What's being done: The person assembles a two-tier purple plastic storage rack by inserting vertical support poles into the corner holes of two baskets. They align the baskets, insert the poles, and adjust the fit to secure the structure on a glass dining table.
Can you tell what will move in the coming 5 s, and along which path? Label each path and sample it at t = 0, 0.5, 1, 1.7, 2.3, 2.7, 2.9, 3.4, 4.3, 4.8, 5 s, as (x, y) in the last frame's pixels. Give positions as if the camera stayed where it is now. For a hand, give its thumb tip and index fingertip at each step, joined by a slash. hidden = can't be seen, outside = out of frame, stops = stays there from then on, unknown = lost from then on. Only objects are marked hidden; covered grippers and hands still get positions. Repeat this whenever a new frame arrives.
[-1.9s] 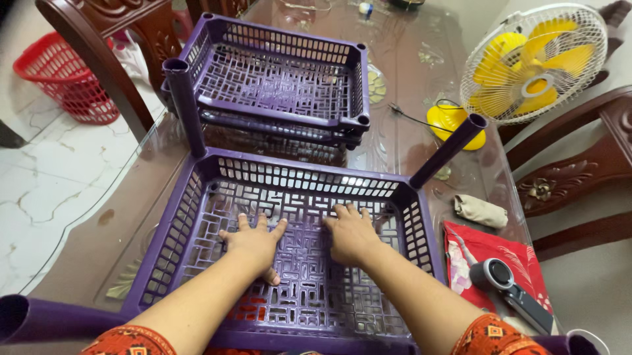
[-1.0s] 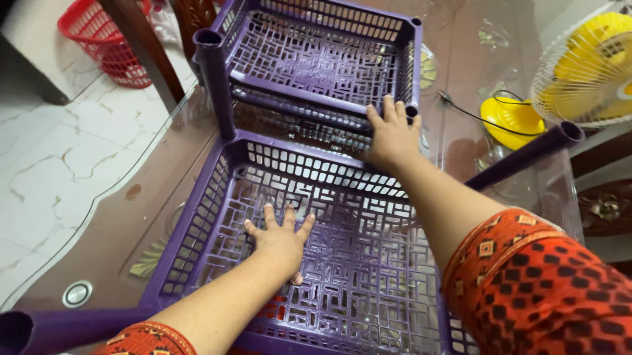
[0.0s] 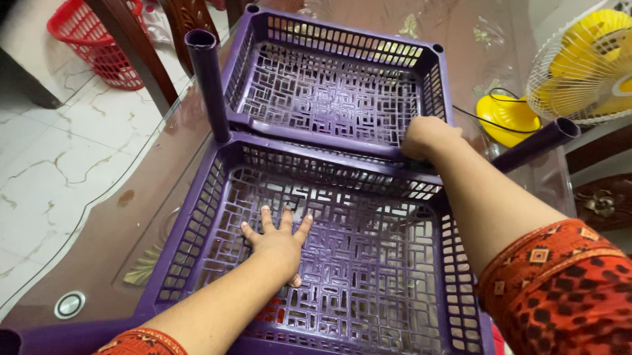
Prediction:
purple plastic basket tray: (334, 89) (333, 89) (337, 69) (360, 11) outside outside outside outside outside (390, 29) (375, 34)
left hand: (297, 289)/(310, 216) (297, 289)/(310, 215) (299, 288)/(309, 214) (300, 286)/(310, 213) (299, 278)/(309, 210) (301, 278)/(309, 208) (301, 277)/(309, 207) (298, 272)/(304, 205) (302, 265)/(294, 217) (297, 108)/(300, 77) (309, 86)/(308, 87)
right hand: (407, 149)/(411, 139) (381, 160)/(373, 148) (393, 131)/(392, 110) (426, 73)/(431, 43) (463, 60)/(478, 27) (475, 70)/(486, 45) (475, 82)/(484, 58) (479, 100)/(493, 70) (507, 105)/(532, 73) (462, 149)/(479, 121) (455, 164)/(470, 135)

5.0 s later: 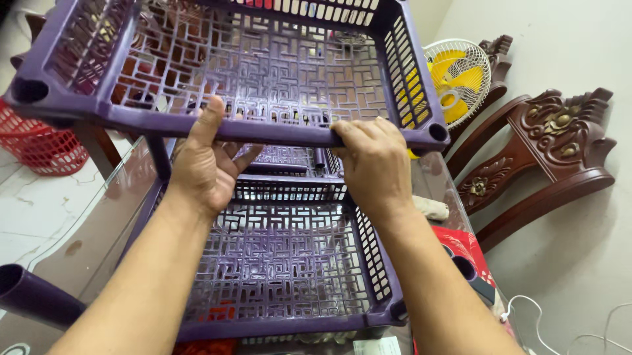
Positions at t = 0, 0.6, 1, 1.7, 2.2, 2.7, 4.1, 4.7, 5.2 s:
purple plastic basket tray: (247, 67) (237, 102) (245, 109) (264, 99) (266, 95) (265, 104) (281, 111) (282, 104) (278, 77)
left hand: (215, 109)/(220, 113) (221, 174)/(200, 144) (229, 189)/(207, 155) (245, 155)/(249, 150) (249, 156)/(239, 145) (300, 316)/(296, 256) (226, 158)/(249, 157) (236, 131)/(252, 135) (228, 50)/(234, 68)
right hand: (336, 149)/(336, 126) (342, 188)/(345, 186) (354, 187)/(338, 192) (286, 172)/(243, 178) (326, 151)/(298, 158) (349, 157)/(330, 161) (367, 147)/(358, 148) (367, 139)/(355, 151) (379, 130)/(450, 124)

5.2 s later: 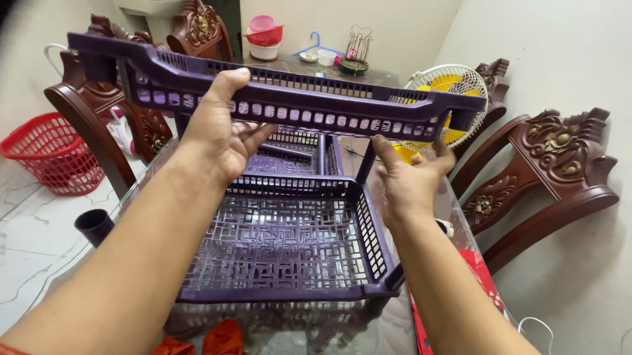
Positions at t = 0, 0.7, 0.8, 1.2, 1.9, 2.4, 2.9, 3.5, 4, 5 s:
purple plastic basket tray: (286, 99) (298, 77) (301, 73) (277, 45) (279, 48) (277, 44) (283, 86) (286, 122) (283, 133) (283, 149)
left hand: (245, 77)/(249, 93) (288, 46)/(274, 62) (282, 36)/(282, 51) (291, 58)/(275, 57) (307, 89)/(226, 75) (308, 91)/(227, 79) (306, 122)/(241, 108) (255, 149)/(269, 155) (252, 171)/(260, 172) (241, 199)/(241, 200)
right hand: (377, 142)/(442, 136) (347, 113)/(344, 64) (345, 106)/(341, 54) (335, 86)/(331, 19) (337, 84)/(328, 12) (345, 71)/(329, 7) (347, 108)/(333, 63) (329, 177)/(317, 156) (330, 236)/(321, 222) (319, 254)/(312, 245)

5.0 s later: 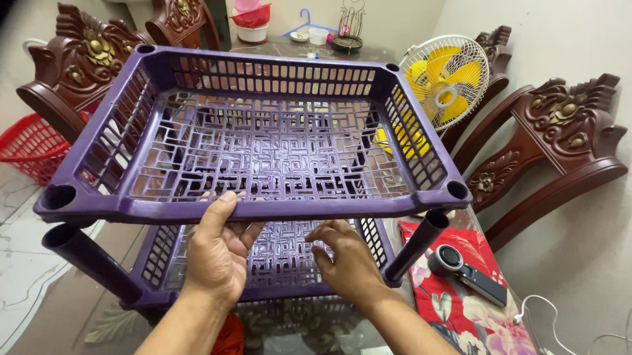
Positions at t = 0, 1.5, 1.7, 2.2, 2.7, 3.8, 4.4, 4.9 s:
purple plastic basket tray: (267, 143) (246, 154) (246, 154) (246, 154) (246, 154) (257, 143) stops
purple basket base with upright poles: (275, 251) (240, 257) (241, 258) (176, 283) stops
left hand: (229, 197)/(230, 197) (163, 266)/(164, 264) (167, 265)/(168, 263) (116, 256)/(111, 252) (100, 227)/(78, 207) (108, 220)/(84, 214) (110, 220)/(88, 215) (113, 221)/(92, 213)
right hand: (317, 249)/(309, 240) (299, 296)/(298, 268) (306, 297)/(296, 281) (281, 291)/(271, 271) (177, 220)/(142, 206) (144, 197)/(115, 181) (140, 199)/(110, 186) (147, 195)/(113, 184)

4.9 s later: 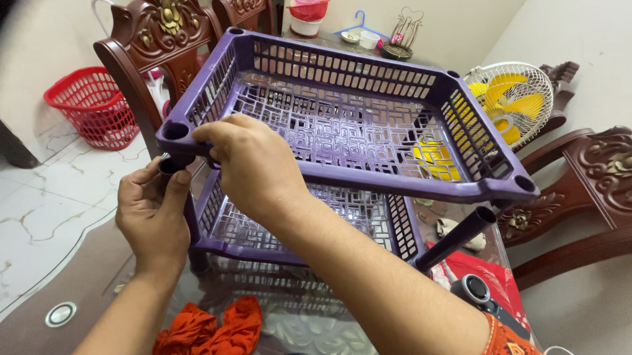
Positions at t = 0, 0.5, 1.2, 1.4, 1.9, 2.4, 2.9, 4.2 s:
left hand: (182, 175)/(164, 163) (183, 175)/(164, 164) (173, 178)/(166, 164) (178, 176)/(170, 162) (177, 176)/(170, 160) (177, 177)/(169, 164) (174, 179)/(171, 165) (197, 185)/(153, 147)
right hand: (225, 155)/(199, 138) (215, 157)/(192, 141) (211, 154)/(197, 134) (209, 156)/(191, 137) (210, 156)/(192, 137) (210, 158)/(190, 137) (210, 161)/(192, 140) (212, 170)/(196, 154)

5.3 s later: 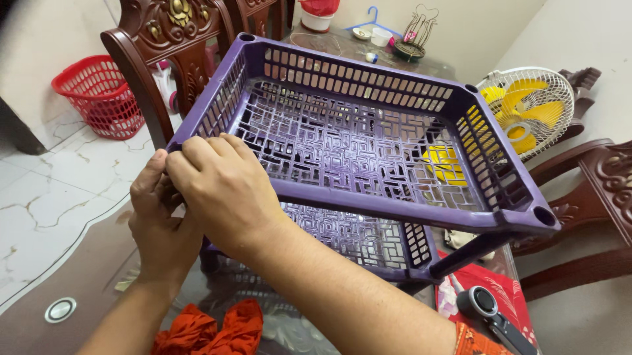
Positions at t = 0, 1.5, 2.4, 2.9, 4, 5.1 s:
purple plastic basket tray: (348, 138) (347, 129) (382, 146) (397, 145) (397, 152) (394, 150)
left hand: (207, 194)/(160, 161) (150, 142)/(110, 111) (453, 230)/(467, 203) (458, 221)/(469, 194) (454, 237)/(465, 208) (460, 250)/(482, 216)
right hand: (183, 182)/(181, 172) (404, 218)/(391, 202) (428, 252)/(434, 222) (428, 259)/(440, 224) (429, 258)/(442, 224) (455, 267)/(503, 236)

